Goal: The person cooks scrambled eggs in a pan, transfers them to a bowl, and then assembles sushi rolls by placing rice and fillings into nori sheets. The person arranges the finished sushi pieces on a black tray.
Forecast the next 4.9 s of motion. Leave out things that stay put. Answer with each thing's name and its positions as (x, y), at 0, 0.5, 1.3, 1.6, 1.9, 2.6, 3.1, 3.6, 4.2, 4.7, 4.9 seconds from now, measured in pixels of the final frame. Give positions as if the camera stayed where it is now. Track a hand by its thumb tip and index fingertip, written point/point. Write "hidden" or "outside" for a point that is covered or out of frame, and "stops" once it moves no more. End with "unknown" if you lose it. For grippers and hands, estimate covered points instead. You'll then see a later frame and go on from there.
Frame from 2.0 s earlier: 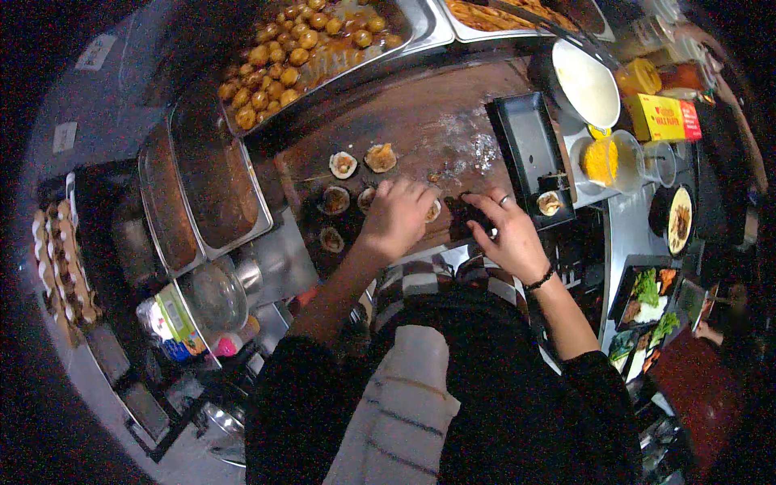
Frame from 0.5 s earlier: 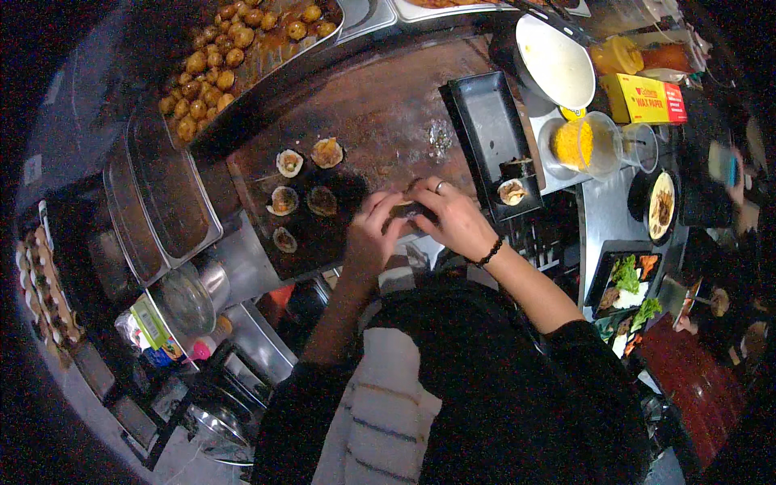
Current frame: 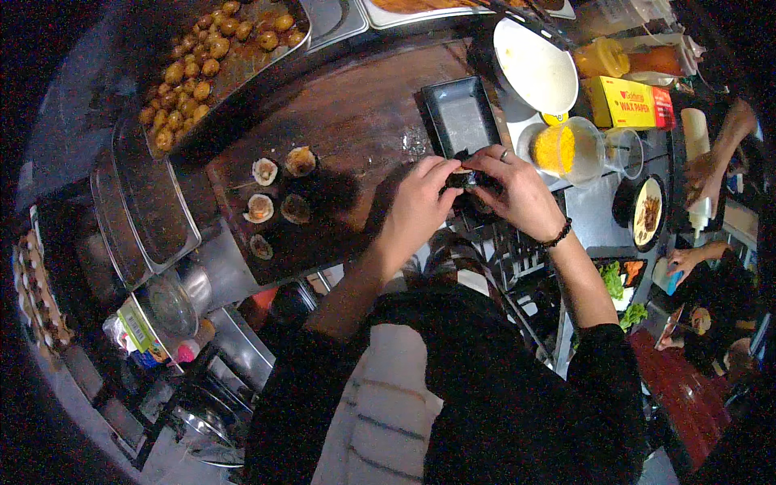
sushi roll slice: (461, 178) (468, 171) (475, 173) (480, 171) (466, 171) stops
sushi end piece with protruding filling: (299, 161) (299, 161) (299, 161) (299, 161) (299, 161) (309, 161) (317, 162) (320, 163) (326, 164) stops
left hand: (458, 190)/(456, 163) (462, 181)/(459, 157) (469, 184)/(470, 160) (474, 184)/(475, 158) (442, 199)/(437, 163) (322, 225)/(308, 201) (320, 186)/(305, 160) (319, 173)/(318, 153) (320, 166)/(325, 150) (329, 173)/(328, 141) (332, 174)/(336, 149)
right hand: (478, 189)/(470, 165) (481, 180)/(475, 159) (504, 190)/(496, 171) (514, 193)/(500, 166) (497, 168)/(478, 132) (333, 172)/(318, 140) (337, 172)/(333, 140) (337, 156)/(338, 150) (342, 157)/(341, 150) (345, 171)/(339, 146) (359, 169)/(351, 140)

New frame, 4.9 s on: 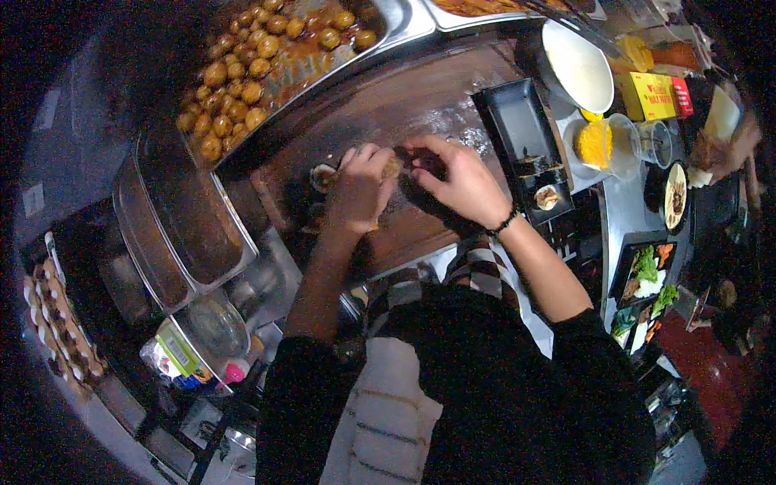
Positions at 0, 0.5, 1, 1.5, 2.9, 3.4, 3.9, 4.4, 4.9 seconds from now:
sushi end piece with protruding filling: (390, 169) (496, 115) (519, 103) (518, 103) (531, 101) stops
sushi roll slice: (323, 177) (323, 177) (323, 177) (323, 177) (323, 177) (323, 177) (331, 173) (448, 161) (538, 150)
left hand: (387, 179)/(390, 154) (491, 124)/(495, 98) (513, 120)/(513, 85) (513, 123)/(508, 92) (525, 116)/(522, 86) (464, 152)/(445, 114) (348, 177)/(331, 156) (447, 174)/(453, 134) (518, 158)/(505, 130)
right hand: (421, 173)/(410, 144) (538, 212)/(539, 183) (563, 186)/(564, 162) (530, 109)/(529, 97) (541, 116)/(537, 95) (556, 128)/(549, 104) (480, 175)/(471, 155) (488, 193)/(481, 166) (541, 159)/(529, 131)

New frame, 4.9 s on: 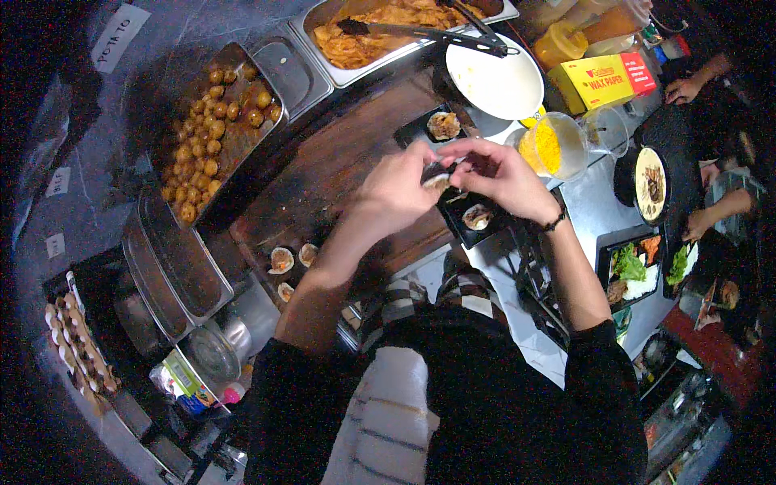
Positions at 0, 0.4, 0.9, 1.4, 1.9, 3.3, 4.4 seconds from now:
sushi roll slice: (438, 175) (461, 157) (467, 166) (465, 170) (474, 168) (468, 168) (468, 168)
sushi roll slice: (308, 255) (308, 255) (308, 255) (308, 255) (308, 255) (363, 240) (448, 156)
left hand: (439, 184)/(425, 160) (458, 168)/(452, 146) (460, 175)/(454, 164) (464, 174)/(451, 162) (468, 174)/(453, 159) (386, 258)/(380, 225) (448, 179)/(439, 154)
right hand: (454, 182)/(442, 157) (474, 169)/(462, 149) (482, 178)/(468, 158) (481, 179)/(467, 162) (487, 179)/(469, 155) (393, 248)/(378, 234) (465, 172)/(462, 151)

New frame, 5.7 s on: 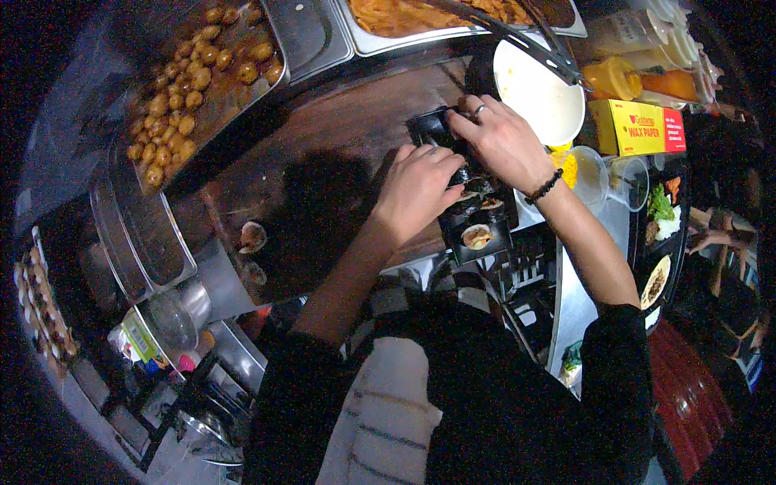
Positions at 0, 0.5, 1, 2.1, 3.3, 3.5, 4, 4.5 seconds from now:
sushi roll slice: (475, 175) (475, 175) (475, 175) (475, 175) (480, 193) stops
left hand: (462, 190)/(460, 166) (454, 191)/(464, 163) (456, 187)/(462, 160) (456, 191)/(464, 159) (457, 200)/(464, 163) (454, 214)/(459, 178) (448, 227)/(450, 200) (452, 231)/(454, 203)
right hand: (476, 136)/(455, 114) (496, 266)/(515, 233) (457, 246)/(490, 228) (515, 232)/(528, 202) (516, 217)/(501, 187) (509, 235)/(502, 209) stops

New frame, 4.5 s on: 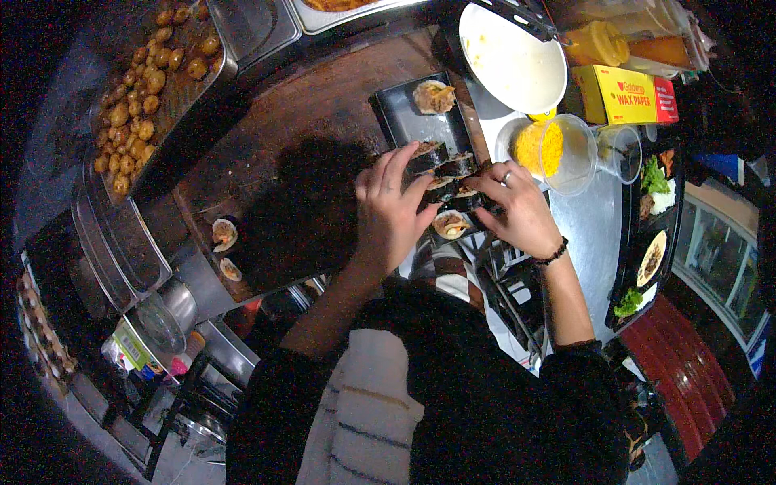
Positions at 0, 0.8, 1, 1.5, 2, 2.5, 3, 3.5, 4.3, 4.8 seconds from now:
left hand: (431, 209)/(429, 179) (429, 177)/(437, 147) (430, 174)/(440, 145) (430, 172)/(435, 139) (239, 252)/(228, 244) (236, 228)/(224, 225) (240, 216)/(225, 212) (238, 207)/(225, 200) (220, 192)/(226, 189) (205, 195)/(204, 188)
right hand: (486, 211)/(476, 184) (478, 184)/(461, 162) (476, 180)/(459, 159) (509, 173)/(482, 141) (289, 224)/(248, 211) (268, 220)/(244, 220) (259, 228)/(244, 230) (257, 232)/(239, 229) (265, 224)/(242, 197) (261, 229)/(233, 208)

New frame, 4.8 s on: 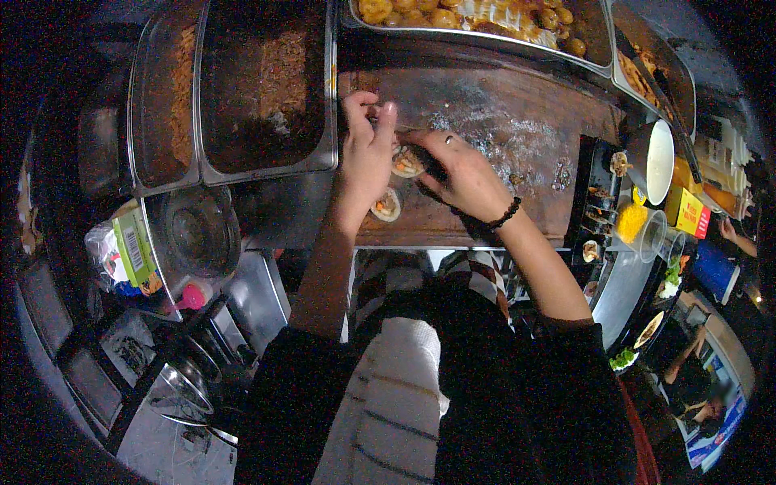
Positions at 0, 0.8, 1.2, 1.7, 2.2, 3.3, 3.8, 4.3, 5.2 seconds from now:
sushi roll slice: (407, 160) (422, 147) (497, 159) (603, 187) (611, 185) (615, 182) (496, 161) (500, 152) hidden
left hand: (389, 104)/(373, 97) (411, 165)/(403, 135) (465, 157)/(465, 135) (576, 182)/(569, 161) (591, 176)/(582, 170) (594, 182)/(585, 168) (477, 176)/(469, 157) (483, 181)/(501, 148) (579, 172)/(589, 145)
right hand: (423, 176)/(410, 138) (427, 160)/(435, 130) (514, 165)/(502, 152) (600, 195)/(598, 181) (606, 190)/(606, 183) (604, 185)/(604, 186) (502, 149)/(508, 158) (604, 188)/(614, 177) (606, 173)/(603, 150)

